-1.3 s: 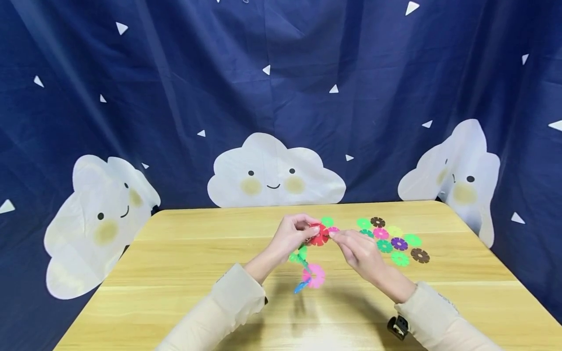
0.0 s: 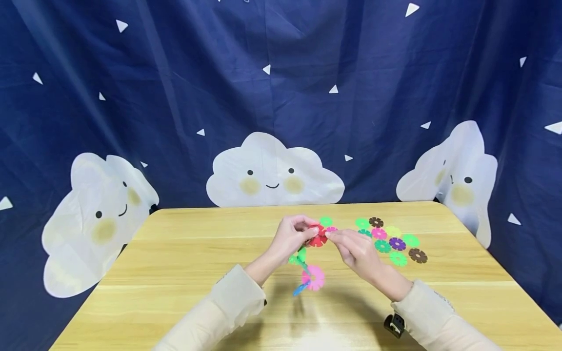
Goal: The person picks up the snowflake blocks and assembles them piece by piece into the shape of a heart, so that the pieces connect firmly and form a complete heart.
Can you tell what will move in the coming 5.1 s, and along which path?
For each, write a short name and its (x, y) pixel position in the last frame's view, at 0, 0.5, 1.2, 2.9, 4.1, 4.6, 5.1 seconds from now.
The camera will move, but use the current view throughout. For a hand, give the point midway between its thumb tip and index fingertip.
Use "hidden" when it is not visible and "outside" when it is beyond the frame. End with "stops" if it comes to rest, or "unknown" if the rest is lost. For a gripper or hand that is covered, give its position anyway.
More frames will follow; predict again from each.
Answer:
chain of interlocked snowflake blocks: (301, 257) (302, 257) (302, 259) (286, 266) (292, 262) stops
brown snowflake block: (328, 235) (329, 232) (333, 236) (316, 240) (322, 233) (322, 232) hidden
teal snowflake block: (383, 246) (383, 246) (383, 246) hidden (342, 237) (337, 229) (336, 234)
left hand: (318, 229) (320, 229) (316, 225) (315, 246) (323, 236) (325, 235) (327, 239)

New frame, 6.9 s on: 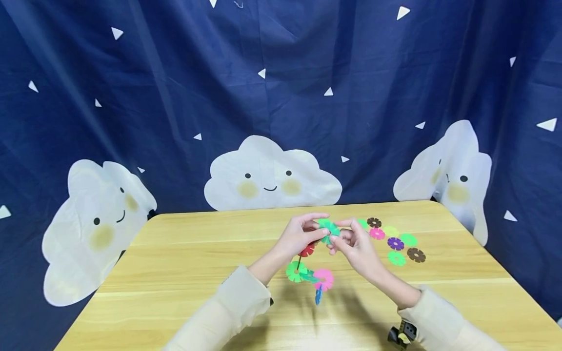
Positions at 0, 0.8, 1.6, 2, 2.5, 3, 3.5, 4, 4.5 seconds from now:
light green snowflake block: (397, 258) (397, 258) (393, 256) (371, 238) (349, 233) (347, 236) stops
left hand: (329, 226) (317, 226) (317, 229) (318, 229) (322, 230) (327, 235) (331, 236) (331, 233) (329, 232)
right hand: (332, 234) (395, 256) (396, 260) (372, 238) (348, 229) (345, 234) (346, 239) (344, 234) (347, 234)

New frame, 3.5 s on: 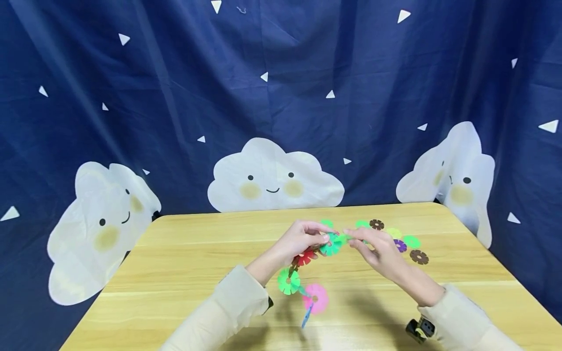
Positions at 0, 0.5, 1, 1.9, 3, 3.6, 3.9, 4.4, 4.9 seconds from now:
chain of interlocked snowflake blocks: (292, 273) (295, 273) (303, 273) (301, 277) (294, 277) (294, 269) (297, 261) (293, 263) (287, 262)
brown snowflake block: (313, 253) (315, 252) (319, 249) (317, 252) hidden (303, 248) (302, 239) (301, 245) (297, 247)
teal snowflake block: (331, 244) (332, 241) (333, 242) (330, 245) (323, 248) (311, 240) (310, 232) (311, 236) (309, 239)
light green snowflake block: (345, 235) (345, 233) (345, 235) (342, 239) (336, 240) (315, 231) (314, 219) (318, 226) (317, 231)
purple snowflake block: (400, 246) (400, 246) (400, 246) (400, 246) (400, 246) (396, 244) (388, 255) (390, 256) (385, 249)
left hand: (332, 237) (332, 234) (331, 233) (329, 236) (335, 245) (319, 234) (317, 221) (318, 232) (321, 232)
right hand: (347, 239) (345, 234) (348, 235) (345, 239) (336, 240) (391, 242) (388, 256) (392, 261) (387, 253)

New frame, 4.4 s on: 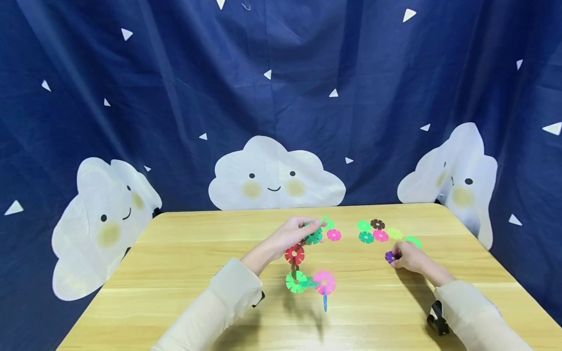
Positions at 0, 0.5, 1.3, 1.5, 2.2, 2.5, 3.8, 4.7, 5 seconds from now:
chain of interlocked snowflake blocks: (295, 261) (288, 261) (293, 268) (295, 267) (297, 265) (296, 258) (304, 270) (293, 265) (289, 264)
brown snowflake block: (303, 244) (299, 246) hidden hidden hidden (307, 245) (313, 259) (303, 254) (299, 254)
teal snowflake block: (313, 235) (311, 238) (320, 249) (320, 250) (324, 248) (319, 238) (322, 251) (314, 247) (309, 247)
light green snowflake block: (322, 224) (320, 230) (331, 238) (334, 240) (336, 239) (329, 229) (331, 240) (326, 237) (320, 238)
purple snowflake block: (392, 256) (387, 249) (350, 234) (349, 236) (348, 235) (340, 220) (340, 232) (337, 231) (333, 232)
left hand: (320, 231) (323, 231) (332, 245) (334, 247) (337, 243) (333, 234) (334, 222) stops
right hand: (393, 261) (388, 252) (348, 229) (347, 232) (342, 228) (346, 220) (345, 232) (345, 232) (372, 223)

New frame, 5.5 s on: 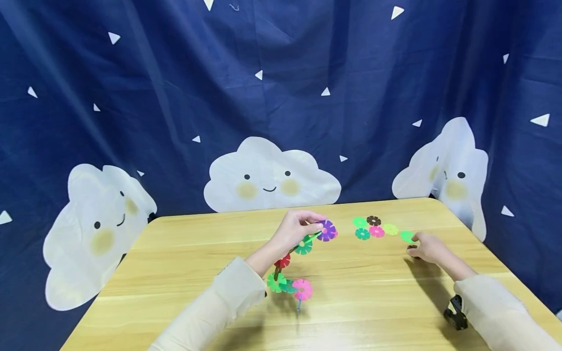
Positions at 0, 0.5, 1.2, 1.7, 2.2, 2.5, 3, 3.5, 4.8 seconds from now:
chain of interlocked snowflake blocks: (283, 261) (283, 261) (285, 261) (285, 261) (289, 262) (290, 263) (299, 246) (317, 207) (295, 244)
teal snowflake block: (303, 245) (304, 244) (305, 245) (306, 245) (312, 246) (312, 247) (321, 233) (343, 209) (307, 265)
light green snowflake block: (314, 237) (315, 237) (316, 237) (319, 237) (324, 239) (324, 241) (334, 229) (356, 207) (315, 277)
purple snowflake block: (326, 230) (325, 231) (328, 231) (330, 233) (336, 234) (336, 237) (346, 225) (369, 212) (320, 286)
brown snowflake block: (413, 249) (393, 240) (357, 225) (349, 227) (351, 228) (354, 231) (363, 219) (382, 210) (328, 300)
left hand: (325, 224) (324, 224) (327, 224) (330, 226) (337, 228) (338, 230) (327, 215) (308, 201) (313, 226)

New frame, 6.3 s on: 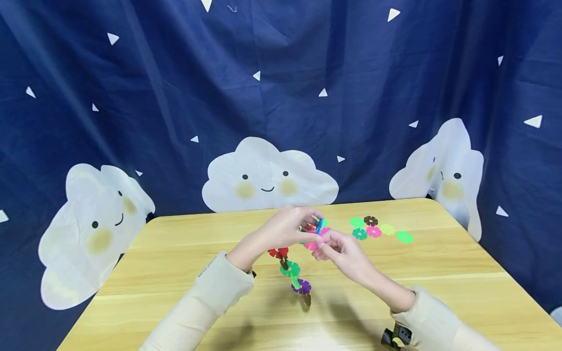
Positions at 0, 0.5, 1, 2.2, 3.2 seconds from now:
chain of interlocked snowflake blocks: (280, 253) (282, 265) (289, 266) (279, 258) (285, 262)
light green snowflake block: (295, 280) (293, 282) (303, 280) (276, 274) (280, 283)
purple snowflake block: (302, 287) (298, 283) (308, 277) (274, 278) (283, 288)
brown snowflake block: (307, 298) (303, 290) (312, 283) (280, 278) (287, 292)
teal snowflake block: (359, 234) (359, 234) (359, 234) (358, 253) (334, 222)
left hand: (322, 233) (316, 232) (319, 230) (311, 224) (318, 230)
right hand: (315, 248) (313, 250) (320, 243) (359, 255) (336, 220)

